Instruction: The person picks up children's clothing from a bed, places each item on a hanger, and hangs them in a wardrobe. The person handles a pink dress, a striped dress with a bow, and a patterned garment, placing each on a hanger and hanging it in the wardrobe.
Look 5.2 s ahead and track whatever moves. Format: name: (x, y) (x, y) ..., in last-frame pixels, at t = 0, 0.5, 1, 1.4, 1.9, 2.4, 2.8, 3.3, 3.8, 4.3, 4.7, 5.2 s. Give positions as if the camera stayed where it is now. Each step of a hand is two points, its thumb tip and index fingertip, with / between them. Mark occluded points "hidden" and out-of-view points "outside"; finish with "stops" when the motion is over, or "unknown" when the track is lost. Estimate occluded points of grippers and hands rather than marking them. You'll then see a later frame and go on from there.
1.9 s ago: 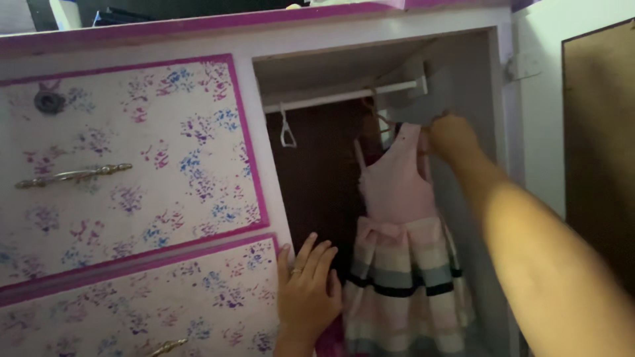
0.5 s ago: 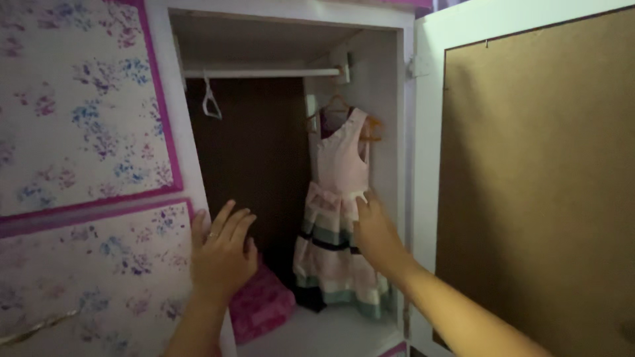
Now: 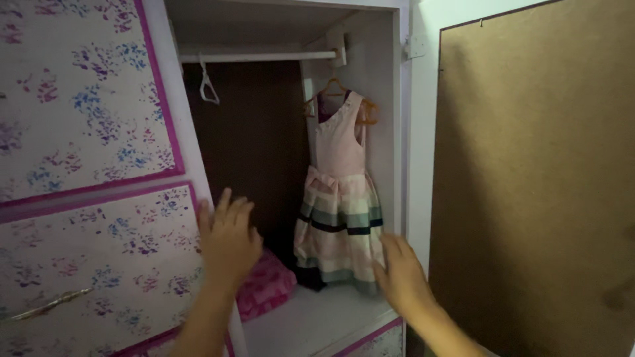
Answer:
left hand: (251, 228)/(249, 204) (329, 296)/(327, 272) (444, 348)/(428, 294) outside unknown
right hand: (376, 265)/(382, 236) (397, 335)/(403, 307) outside/(463, 310) outside unknown

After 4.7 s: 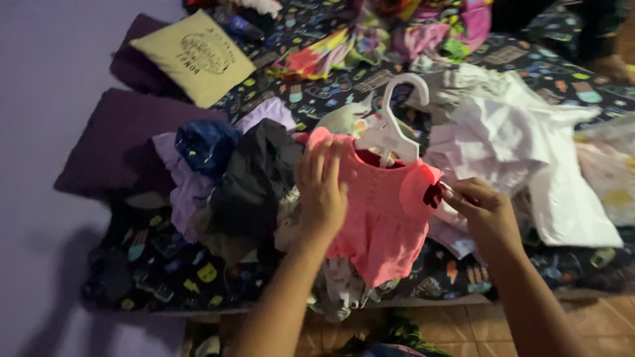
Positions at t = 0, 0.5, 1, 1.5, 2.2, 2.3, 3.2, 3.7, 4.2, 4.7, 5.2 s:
coral pink dress on white hanger: (377, 206) (426, 225) (481, 226) (473, 243) (463, 303) (474, 318) outside outside outside outside outside
left hand: (343, 182)/(339, 148) (415, 174)/(412, 163) (433, 172)/(419, 161) (442, 203)/(427, 187) (444, 247)/(407, 236) (455, 263)/(413, 250) outside outside (376, 321)/(375, 296) outside outside
right hand: (446, 195)/(444, 194) (515, 211)/(516, 200) (593, 200)/(579, 197) (573, 219)/(568, 216) (580, 280)/(571, 271) (596, 296)/(582, 286) outside outside outside outside outside

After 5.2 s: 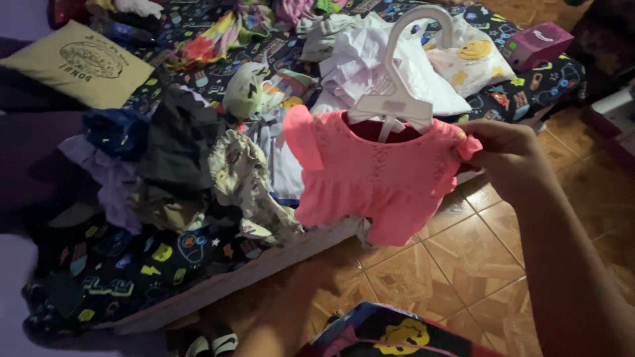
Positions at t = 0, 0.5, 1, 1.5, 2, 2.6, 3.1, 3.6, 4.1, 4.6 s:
coral pink dress on white hanger: (377, 174) (370, 200) (383, 178) (393, 192) (466, 218) outside outside outside outside outside
left hand: (365, 249)/(359, 228) (367, 159)/(368, 170) (352, 140)/(355, 154) (371, 145)/(369, 155) (492, 185)/(492, 191) outside outside outside outside outside
right hand: (461, 152)/(451, 131) (383, 238)/(381, 213) (385, 236)/(388, 213) (431, 163)/(494, 123) (515, 224)/(532, 206) outside outside outside outside outside

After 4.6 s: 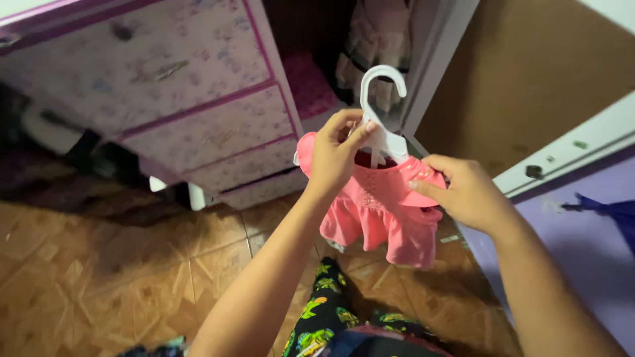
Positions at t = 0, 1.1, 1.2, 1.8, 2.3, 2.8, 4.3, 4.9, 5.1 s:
coral pink dress on white hanger: (379, 198) (362, 117) (363, 115) (347, 106) (349, 76) (358, 54) outside outside outside
left hand: (372, 126)/(370, 119) (319, 44)/(293, 27) (317, 44)/(286, 29) (320, 35)/(286, 14) (315, 38)/(288, 20) (313, 37)/(288, 22) (322, 62)/(315, 41) stops
right hand: (412, 184)/(416, 175) (380, 93)/(379, 88) (382, 91)/(380, 87) (359, 67)/(358, 59) (365, 6)/(364, 6) outside outside outside outside

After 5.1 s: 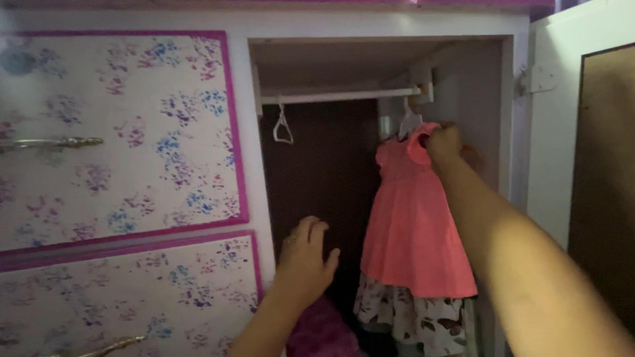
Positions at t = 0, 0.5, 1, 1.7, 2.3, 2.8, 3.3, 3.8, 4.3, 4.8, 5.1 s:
left hand: (334, 251)/(323, 225) (335, 251)/(327, 225) (337, 256)/(331, 232) (327, 250)/(314, 242) (350, 289)/(333, 275) (372, 283)/(355, 276) outside/(404, 346) unknown
right hand: (433, 127)/(430, 125) (420, 174)/(445, 151) (419, 291)/(394, 267) (382, 348)/(378, 342) (411, 340)/(416, 334) (384, 321)/(384, 323) outside unknown

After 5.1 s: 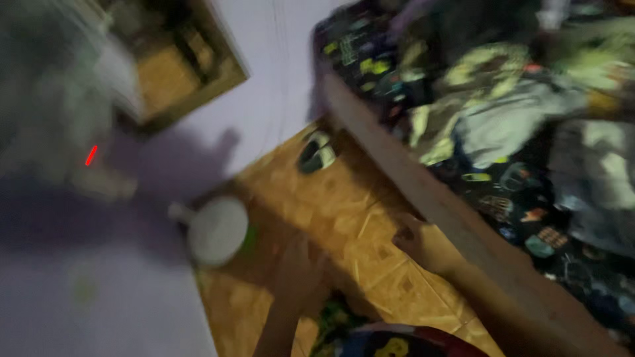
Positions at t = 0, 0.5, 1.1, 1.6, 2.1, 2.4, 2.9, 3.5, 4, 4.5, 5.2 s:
blue-grey striped dress with bow on white hanger: (506, 124) (506, 124) (506, 124) (507, 141) (502, 142) (514, 134) (552, 124) (553, 145) (529, 152) (459, 209) (502, 285)
left hand: (324, 257)/(309, 238) (409, 175)/(409, 153) (518, 122)/(522, 101) (522, 106)/(525, 89) (513, 105)/(516, 90) (525, 104)/(529, 90) (565, 79)/(584, 55) (600, 108)/(627, 90) (549, 124)/(565, 103) (484, 168)/(550, 160) (512, 267)/(566, 269)
right hand: (396, 240)/(395, 213) (458, 213)/(475, 198) (549, 128)/(551, 128) (573, 112)/(609, 110) (591, 105)/(601, 118) (583, 107)/(586, 112) (588, 129)/(595, 127) (589, 168)/(611, 152) (567, 157)/(589, 150) (532, 232)/(568, 228) (565, 306)/(569, 333)

